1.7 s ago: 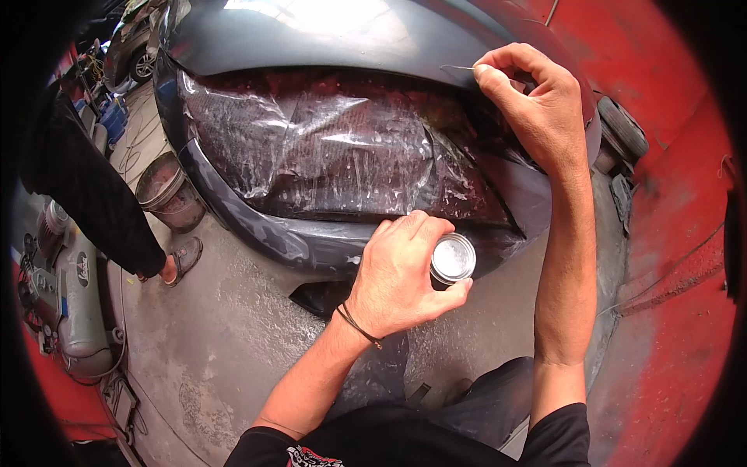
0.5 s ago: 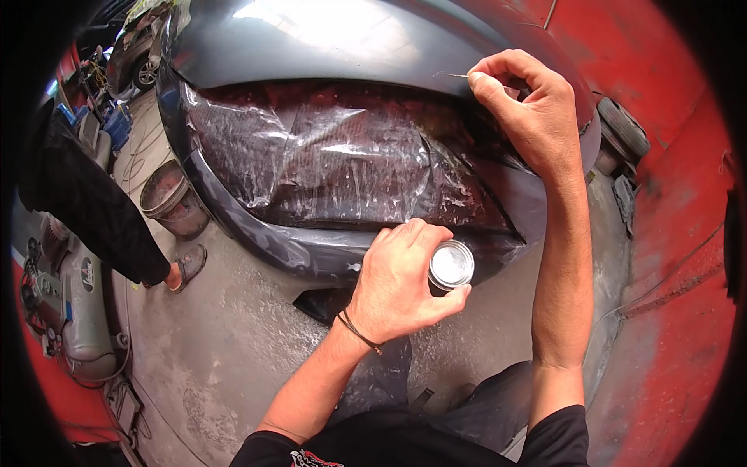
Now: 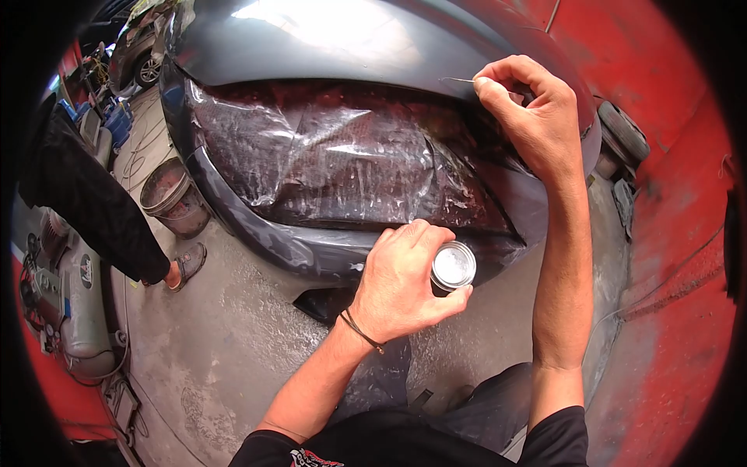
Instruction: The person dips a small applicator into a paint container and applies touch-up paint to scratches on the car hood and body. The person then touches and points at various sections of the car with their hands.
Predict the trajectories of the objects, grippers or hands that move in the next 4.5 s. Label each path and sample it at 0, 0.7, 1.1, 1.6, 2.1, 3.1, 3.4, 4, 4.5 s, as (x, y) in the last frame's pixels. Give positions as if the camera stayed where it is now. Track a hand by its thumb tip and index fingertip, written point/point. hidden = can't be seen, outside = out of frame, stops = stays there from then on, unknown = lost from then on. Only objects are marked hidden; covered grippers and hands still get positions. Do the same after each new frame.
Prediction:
thin paint applicator with white handle: (469, 81) (468, 82) (570, 126) (545, 207) (495, 193) (471, 97) (469, 97) (477, 94) (471, 98)
right hand: (481, 85)/(483, 82) (480, 85)/(483, 81) (579, 136)/(578, 134) (555, 215)/(561, 208) (504, 202)/(515, 194) (484, 106)/(488, 97) stops

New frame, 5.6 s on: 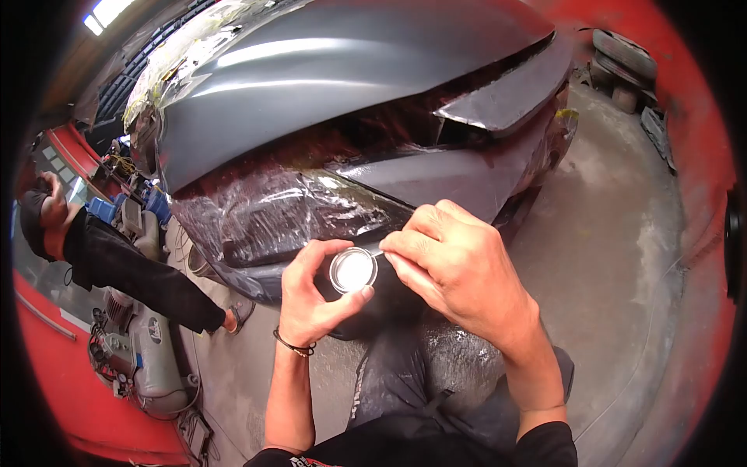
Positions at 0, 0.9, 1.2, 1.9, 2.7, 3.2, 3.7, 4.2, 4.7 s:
thin paint applicator with white handle: (379, 253) (359, 261) (360, 264) (297, 245) (339, 269) (299, 219) (243, 133) (268, 125) (265, 131)
left hand: (366, 290)/(347, 249) (365, 285)/(340, 246) (360, 289)/(338, 250) (354, 293)/(333, 255) (353, 286)/(335, 249) stops
right hand: (400, 267)/(401, 252) (376, 262)/(373, 255) (375, 268)/(370, 261) (305, 256)/(299, 248) (348, 274)/(346, 266) (305, 222)/(305, 214) (246, 134)/(255, 121) (271, 125)/(281, 117) (268, 131)/(275, 121)

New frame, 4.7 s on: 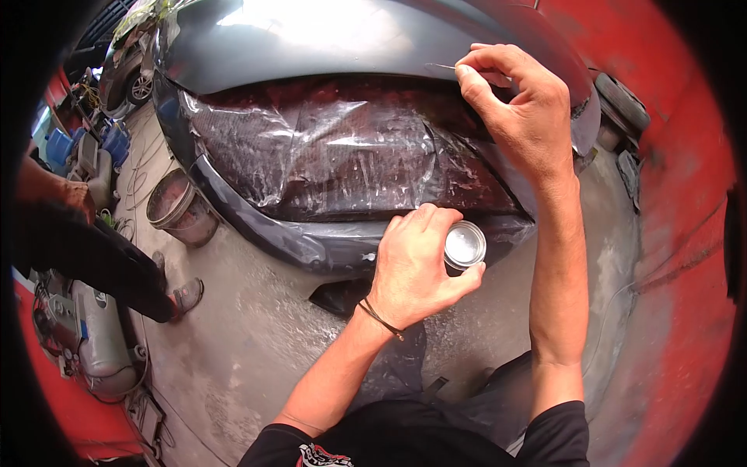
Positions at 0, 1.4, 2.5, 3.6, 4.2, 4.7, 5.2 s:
small metal paint can: (463, 245) (464, 247) (465, 245) outside outside outside (653, 347)
thin paint applicator with white handle: (452, 68) (497, 86) (589, 218) (624, 439) (655, 304) (629, 247) (647, 209)
left hand: (473, 265)/(459, 219) (475, 265)/(460, 218) (474, 265)/(461, 220) outside/(242, 445) outside outside (672, 352)/(608, 296)
right hand: (465, 71)/(468, 65) (511, 96)/(516, 90) (595, 226)/(598, 221) (625, 438)/(623, 434) (649, 302)/(643, 303) (621, 242)/(617, 248) (644, 204)/(633, 210)

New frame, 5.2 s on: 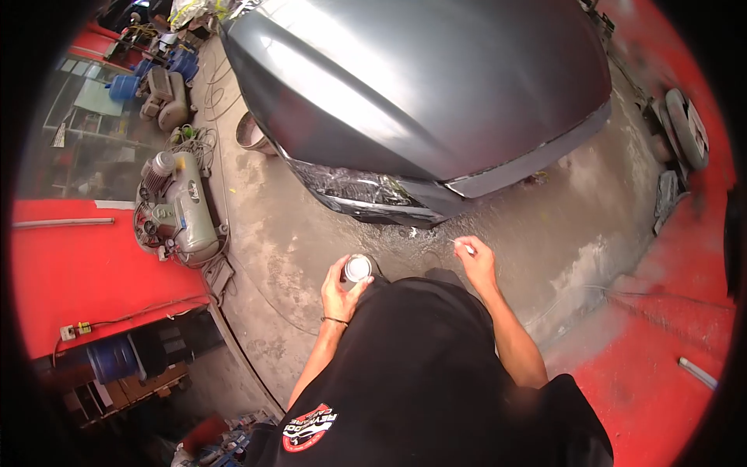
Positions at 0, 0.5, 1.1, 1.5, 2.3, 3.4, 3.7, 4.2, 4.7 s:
small metal paint can: (357, 270) (412, 252) (428, 261) (436, 264) (331, 289) (230, 357) (200, 331) (166, 277) (155, 271)
thin paint applicator with white handle: (465, 246) (445, 234) (457, 232) (438, 239) (332, 277) (231, 350) hidden hidden hidden
left hand: (370, 279)/(347, 256) (419, 268)/(408, 232) (428, 277)/(431, 241) (436, 282)/(437, 246) (343, 302)/(321, 276) (236, 358)/(222, 352) (207, 332)/(195, 326) (171, 282)/(163, 270) (159, 277)/(153, 262)
right hand: (457, 244)/(456, 242) (451, 234)/(446, 229) (461, 230)/(457, 225) (438, 241)/(436, 239) (453, 316)/(451, 320) (286, 428)/(291, 426) (215, 371)/(220, 371) (160, 351)/(163, 351) (147, 356)/(150, 357)

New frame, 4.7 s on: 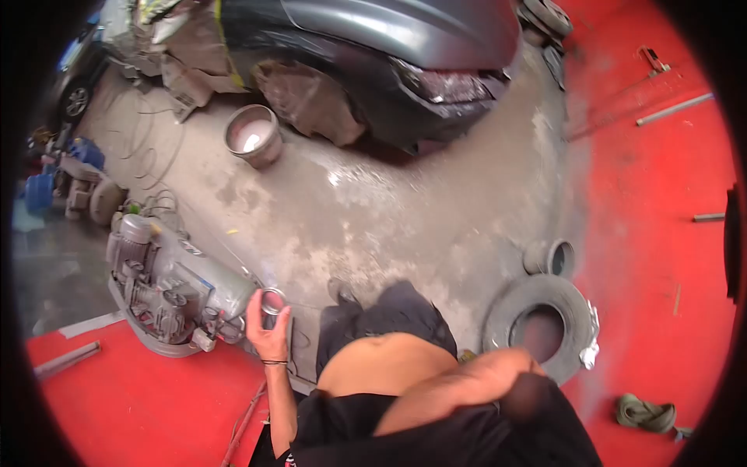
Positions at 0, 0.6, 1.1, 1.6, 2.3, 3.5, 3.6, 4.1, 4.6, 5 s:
small metal paint can: (271, 304) (360, 323) (433, 401) (437, 402) (393, 225) (458, 89) (449, 88) (417, 75) (407, 76) (407, 77)
thin paint applicator with white handle: hidden (368, 311) (442, 388) (446, 390) (397, 214) (454, 85) (457, 72) (429, 74) stops
left hand: (285, 308)/(259, 289) (368, 335)/(351, 308) (435, 410)/(436, 387) (441, 411)/(439, 389) (398, 243)/(393, 209) (458, 105)/(456, 75) (452, 101)/(448, 74) (423, 85)/(412, 65) (413, 84)/(402, 65) (413, 86)/(402, 66)
right hand: (419, 422)/(416, 422) (495, 397)/(492, 394) outside outside (446, 353)/(444, 359) (458, 81)/(450, 81) (460, 74)/(454, 75) (435, 75)/(435, 73) (425, 75)/(425, 73) (426, 73)/(428, 73)

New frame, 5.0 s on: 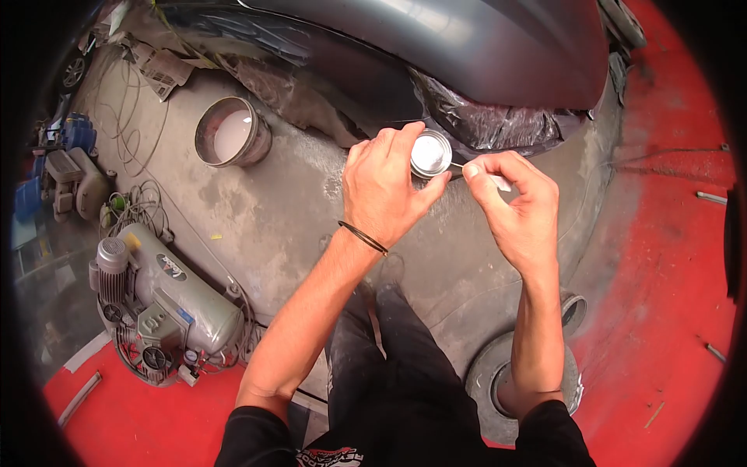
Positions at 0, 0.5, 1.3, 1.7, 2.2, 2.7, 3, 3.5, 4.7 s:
small metal paint can: (428, 155) (431, 157) (428, 151) (435, 128) (451, 119) (449, 115) (430, 148) (390, 208) (401, 184)
thin paint applicator with white handle: (467, 168) (452, 172) (468, 166) (478, 140) (489, 141) (487, 138) (494, 108) (487, 56) (471, 51)
left hand: (438, 174)/(421, 126) (437, 176)/(425, 125) (440, 170)/(422, 120) (444, 147)/(428, 100) (459, 137)/(446, 93) (459, 134)/(444, 89) (440, 168)/(424, 126) (399, 222)/(382, 186) (408, 202)/(393, 161)
right hand: (473, 174)/(477, 169) (458, 176)/(463, 172) (468, 174)/(474, 170) (481, 144)/(481, 144) (490, 146)/(490, 145) (489, 140)/(489, 141) (496, 113)/(493, 114) (481, 62)/(480, 65) (469, 51)/(473, 53)

